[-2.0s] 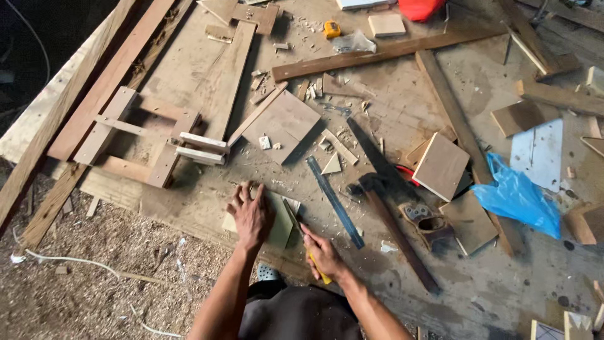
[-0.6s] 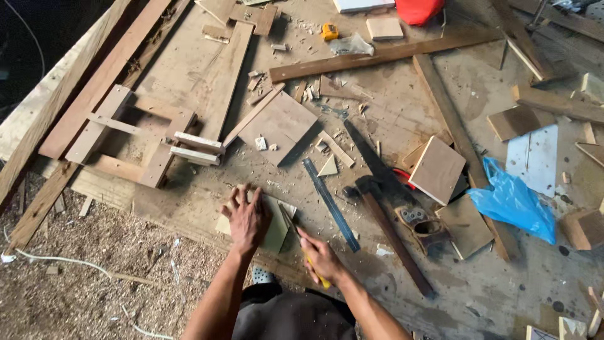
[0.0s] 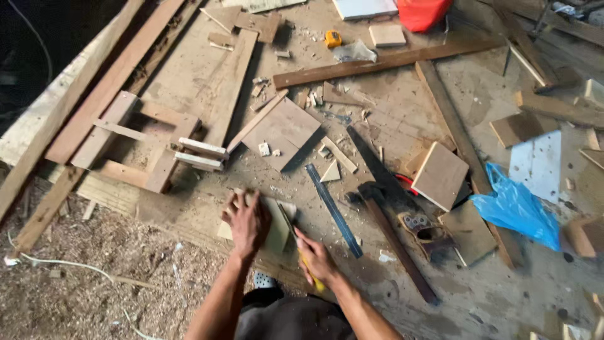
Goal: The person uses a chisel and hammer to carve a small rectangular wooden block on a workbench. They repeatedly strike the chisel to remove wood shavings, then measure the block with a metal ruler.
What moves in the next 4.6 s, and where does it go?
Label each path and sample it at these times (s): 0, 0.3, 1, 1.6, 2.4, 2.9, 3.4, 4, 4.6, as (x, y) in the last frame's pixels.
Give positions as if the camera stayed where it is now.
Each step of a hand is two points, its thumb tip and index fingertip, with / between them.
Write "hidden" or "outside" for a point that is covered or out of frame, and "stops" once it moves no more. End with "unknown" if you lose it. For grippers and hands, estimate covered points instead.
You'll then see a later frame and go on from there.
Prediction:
yellow-handled chisel: (300, 246) (308, 237) (300, 231) (300, 229) (300, 226) (302, 225) (305, 235) (323, 239) (307, 238)
left hand: (256, 205)/(258, 185) (263, 205)/(255, 186) (261, 202)/(258, 183) (262, 202)/(256, 185) (259, 204)/(255, 185) (260, 196)/(257, 183) (261, 199)/(255, 185) (262, 207)/(249, 201) (270, 207)/(266, 201)
right hand: (300, 240)/(295, 226) (308, 242)/(305, 224) (300, 235)/(298, 217) (299, 233)/(298, 215) (299, 228)/(299, 211) (297, 229)/(296, 212) (306, 243)/(304, 226) (320, 249)/(321, 229) (303, 244)/(302, 227)

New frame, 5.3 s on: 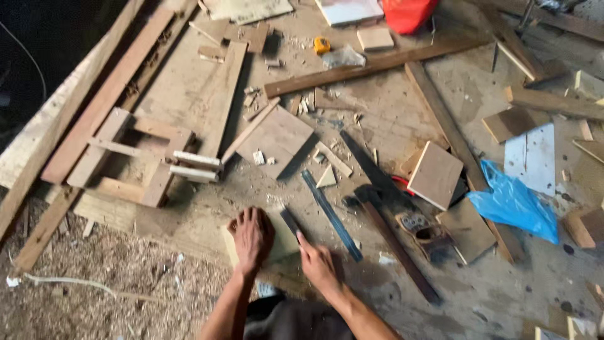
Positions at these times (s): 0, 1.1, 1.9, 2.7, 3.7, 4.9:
pale square wooden block: (272, 236) (282, 227) (281, 232) (286, 235) (283, 236) (291, 236)
yellow-handled chisel: (302, 244) (289, 234) (294, 238) (304, 232) (299, 237) (314, 242)
left hand: (265, 212)/(261, 209) (279, 235)/(253, 215) (279, 235)/(253, 214) (280, 228)/(258, 203) (273, 211)/(265, 212) (281, 215)/(275, 214)
right hand: (302, 246)/(299, 232) (285, 239)/(282, 223) (291, 243)/(288, 225) (301, 235)/(298, 218) (302, 247)/(299, 226) (309, 251)/(309, 232)

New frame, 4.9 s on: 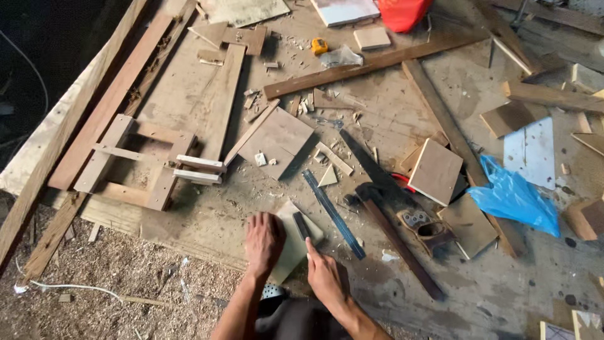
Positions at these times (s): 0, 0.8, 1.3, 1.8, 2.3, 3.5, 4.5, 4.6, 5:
pale square wooden block: (288, 242) (287, 247) (288, 242) (288, 239) (267, 244) (262, 236) (271, 241) (272, 238) (270, 236)
yellow-handled chisel: (311, 247) (316, 256) (311, 238) (309, 237) (310, 258) (299, 241) (322, 260) (323, 256) (312, 243)
left hand: (277, 222)/(271, 221) (275, 223)/(271, 216) (279, 222)/(272, 213) (280, 223)/(274, 219) (284, 217)/(280, 211) (271, 222)/(265, 209) (263, 216)/(256, 205) (262, 218)/(251, 206) (265, 213)/(260, 208)
right hand: (306, 256)/(305, 237) (312, 262)/(311, 242) (308, 250)/(307, 231) (309, 250)/(307, 231) (309, 269)/(309, 250) (299, 257)/(300, 239) (322, 272)/(318, 251) (324, 271)/(319, 251) (311, 252)/(307, 234)

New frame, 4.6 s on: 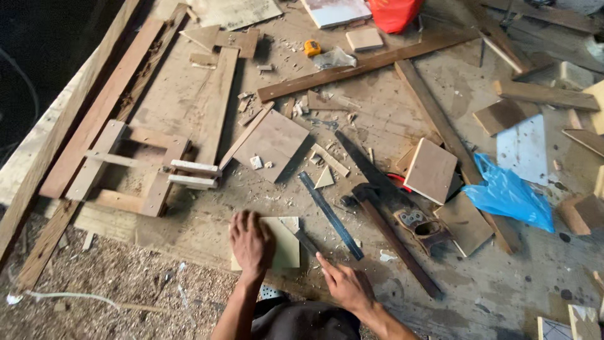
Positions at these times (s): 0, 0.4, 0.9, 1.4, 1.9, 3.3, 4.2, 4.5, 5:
pale square wooden block: (271, 243) (269, 241) (268, 242) (268, 247) (262, 245) (260, 249) (257, 243) (256, 242) (253, 247)
yellow-handled chisel: (323, 260) (311, 246) (309, 249) (307, 251) (298, 252) (327, 250) (283, 234) (278, 236) (248, 244)
left hand: (261, 223)/(249, 211) (264, 218)/(258, 213) (268, 222)/(264, 210) (264, 221)/(260, 206) (259, 233)/(255, 216) (244, 224)/(231, 209) (247, 227)/(236, 208) (247, 227)/(235, 208) (251, 233)/(234, 209)
right hand: (324, 274)/(318, 255) (311, 256)/(306, 237) (313, 261)/(307, 245) (308, 258)/(303, 239) (303, 261)/(298, 243) (340, 266)/(340, 243) (285, 234)/(290, 221) (278, 241)/(283, 226) (246, 243)/(247, 234)

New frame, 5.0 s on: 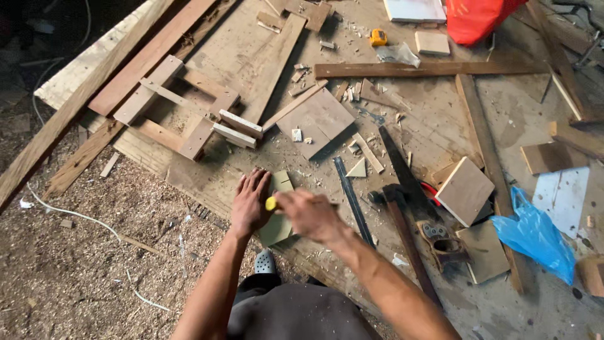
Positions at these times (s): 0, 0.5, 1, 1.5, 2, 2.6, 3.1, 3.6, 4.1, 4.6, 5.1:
pale square wooden block: (275, 212) (278, 207) (275, 205) (276, 207) (277, 206) (280, 203) (303, 200) (296, 215) (289, 204) stops
yellow-handled chisel: (277, 206) (311, 194) (314, 204) (364, 230) (362, 221) (355, 217) (358, 221) (365, 214) (373, 218) (359, 211) (368, 208)
left hand: (276, 198)/(265, 171) (273, 190)/(264, 168) (268, 188)/(257, 167) (289, 233)/(247, 196) (247, 210)/(246, 214) (291, 235)/(250, 198) (298, 235)/(262, 193) (289, 213)/(255, 180) (291, 220)/(248, 194) (301, 236)/(261, 202) (300, 236)/(261, 201)
right hand: (276, 204)/(278, 196) (302, 196)/(307, 187) (311, 206)/(314, 199) (391, 220)/(389, 239) (364, 238)/(352, 253) (343, 245)/(342, 253) (354, 251)/(350, 256) (367, 248)/(363, 247) (380, 229)/(390, 223) (358, 236)/(366, 226) (363, 219)/(360, 227)

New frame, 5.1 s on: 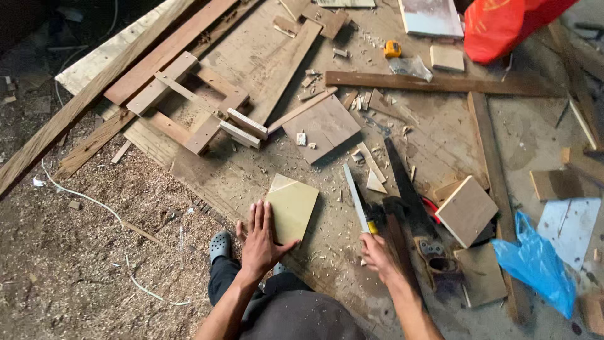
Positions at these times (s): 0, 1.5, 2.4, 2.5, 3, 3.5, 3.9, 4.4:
metal ruler: (359, 207) (291, 234) (305, 228) (306, 225) (311, 224) stops
left hand: (298, 242)/(263, 202) (295, 231)/(270, 195) (288, 222)/(269, 193) (286, 222)/(267, 193) (289, 218)/(266, 192) (290, 227)/(268, 195) (293, 239)/(270, 208) (293, 241)/(270, 209)
right hand: (363, 232)/(360, 241) (301, 274)/(312, 251) (317, 269)/(315, 239) (318, 269)/(316, 239) (321, 266)/(321, 237) (330, 264)/(327, 239) stops

